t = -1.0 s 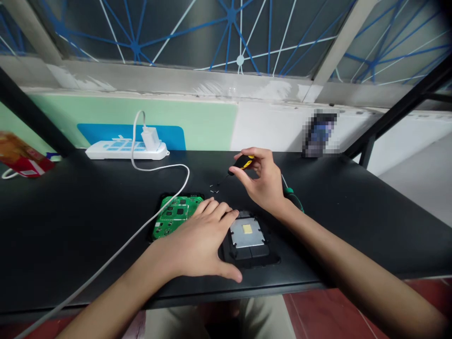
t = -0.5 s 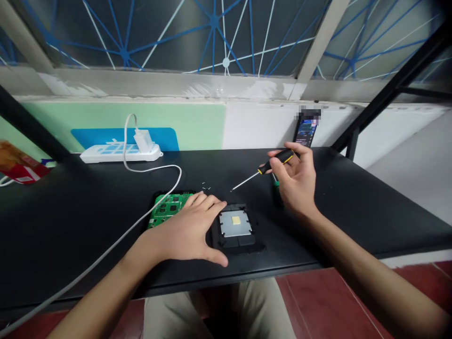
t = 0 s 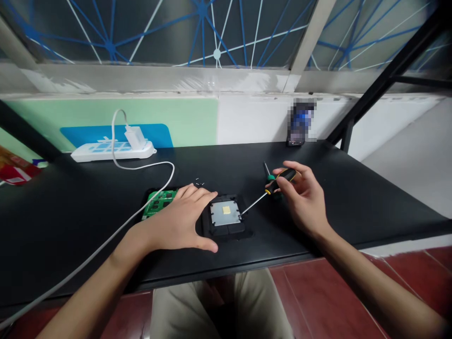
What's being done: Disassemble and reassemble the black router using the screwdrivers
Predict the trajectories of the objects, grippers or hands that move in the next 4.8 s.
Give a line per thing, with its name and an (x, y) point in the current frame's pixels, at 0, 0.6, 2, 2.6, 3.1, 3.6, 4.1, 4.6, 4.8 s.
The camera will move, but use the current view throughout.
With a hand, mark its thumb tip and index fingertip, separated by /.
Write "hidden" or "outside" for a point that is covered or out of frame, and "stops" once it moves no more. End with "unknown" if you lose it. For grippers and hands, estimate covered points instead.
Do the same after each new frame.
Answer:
black and yellow screwdriver: (271, 188) (270, 190) (271, 189) (272, 190) (273, 189) (266, 184) (260, 179) (247, 183) (249, 183)
left hand: (221, 249)/(221, 195) (221, 249)/(220, 195) (228, 255)/(231, 213) (236, 261)/(241, 224) (236, 253)/(241, 224) (235, 248)/(241, 223) (232, 246)/(239, 222) (225, 250)/(227, 198) (225, 250)/(228, 197)
right hand: (278, 178)/(285, 165) (274, 179)/(280, 166) (277, 178)/(283, 165) (276, 179)/(283, 165) (279, 180)/(288, 162) (269, 187)/(280, 153) (262, 182)/(267, 149) (237, 198)/(237, 159) (236, 195)/(242, 161)

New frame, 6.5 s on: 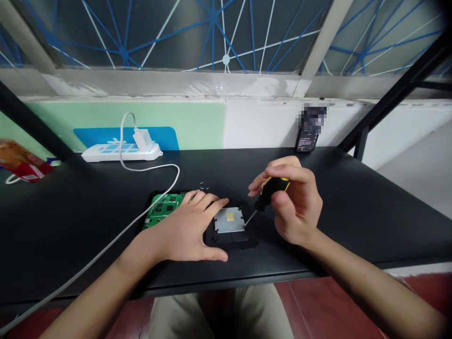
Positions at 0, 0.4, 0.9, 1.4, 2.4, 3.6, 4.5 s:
right hand: (269, 196)/(268, 172) (257, 192)/(269, 160) (277, 188)/(274, 151) (269, 198)/(269, 173) (260, 195)/(268, 162) (254, 204)/(279, 179) (258, 199)/(271, 172)

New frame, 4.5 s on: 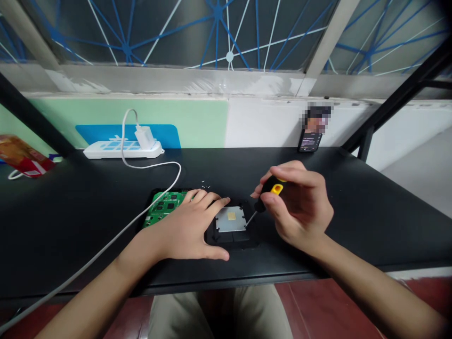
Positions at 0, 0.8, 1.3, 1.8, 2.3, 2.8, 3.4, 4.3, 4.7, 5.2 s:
black and yellow screwdriver: (266, 196) (266, 200) (266, 199) (263, 199) (263, 166) (230, 177) (244, 169) (250, 186) stops
small screw: hidden hidden hidden hidden hidden (201, 185) (208, 182) (220, 214) stops
left hand: (231, 259)/(232, 202) (231, 260)/(232, 202) (231, 259)/(232, 203) (232, 259)/(234, 202) (234, 259)/(230, 202) (235, 259)/(230, 203) (235, 260)/(228, 204) (227, 247)/(217, 210) (225, 247)/(214, 216) (224, 245)/(213, 217)
right hand: (262, 198)/(276, 171) (274, 196)/(279, 174) (263, 197)/(276, 175) (254, 199)/(267, 175) (266, 170)/(289, 150) (236, 184)/(248, 171) (252, 171)/(269, 157) (258, 177)/(257, 166) stops

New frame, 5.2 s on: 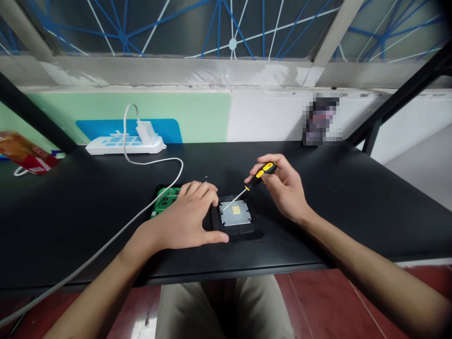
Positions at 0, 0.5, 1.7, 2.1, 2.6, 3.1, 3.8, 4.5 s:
black and yellow screwdriver: (252, 183) (255, 182) (256, 183) (256, 184) (256, 184) (255, 184) (226, 186) (227, 191)
left hand: (228, 239)/(217, 212) (229, 234)/(217, 219) (231, 231)/(221, 223) (230, 231)/(221, 224) (229, 229)/(222, 222) (226, 227)/(220, 222) (231, 255)/(231, 199) (232, 251)/(235, 200)
right hand: (261, 173)/(260, 162) (263, 172)/(263, 161) (263, 172)/(264, 163) (263, 174)/(265, 165) (262, 174)/(265, 163) (260, 178)/(264, 163) (230, 193)/(210, 162) (217, 199)/(220, 169)

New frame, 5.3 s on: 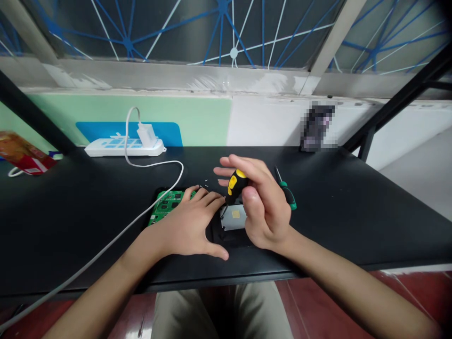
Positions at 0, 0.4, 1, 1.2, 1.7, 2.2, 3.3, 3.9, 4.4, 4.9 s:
black and yellow screwdriver: (234, 191) (236, 198) (237, 198) (234, 198) (236, 197) (234, 195) (233, 208) (236, 190) (231, 189) (231, 187)
right hand: (246, 192)/(230, 160) (219, 203)/(219, 180) (222, 205)/(221, 178) (235, 206)/(222, 173) (221, 202)/(223, 178) (224, 204)/(229, 174) (215, 219)/(212, 195) (225, 199)/(229, 168) (236, 192)/(232, 158) (232, 194)/(226, 164)

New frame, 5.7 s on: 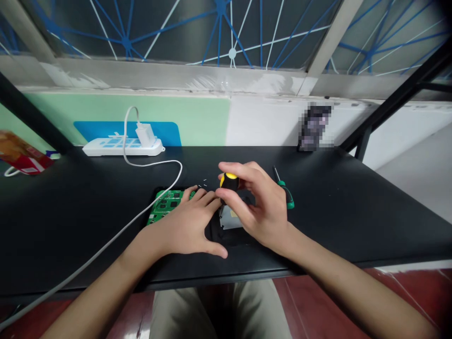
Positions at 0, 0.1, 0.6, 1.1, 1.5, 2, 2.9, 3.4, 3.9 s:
black and yellow screwdriver: (227, 187) (231, 185) (254, 165) (253, 176) (252, 173) stops
router base with green circuit board: (168, 205) (168, 205) (168, 205) (168, 205) (168, 205) (173, 211) (229, 220) (224, 218) (224, 216)
left hand: (230, 255)/(232, 201) (230, 256)/(231, 203) (230, 257)/(229, 200) (229, 257)/(227, 198) (194, 243)/(193, 191) (167, 233)/(172, 184) (220, 246)/(217, 191) (212, 252)/(211, 191) (209, 246)/(209, 188)
right hand: (222, 190)/(219, 168) (227, 189)/(223, 161) (246, 167)/(249, 155) (248, 177)/(249, 169) (243, 170)/(249, 161) (243, 168)/(247, 161) (243, 165)/(244, 159) (232, 200)/(230, 190) (244, 248)/(235, 209)

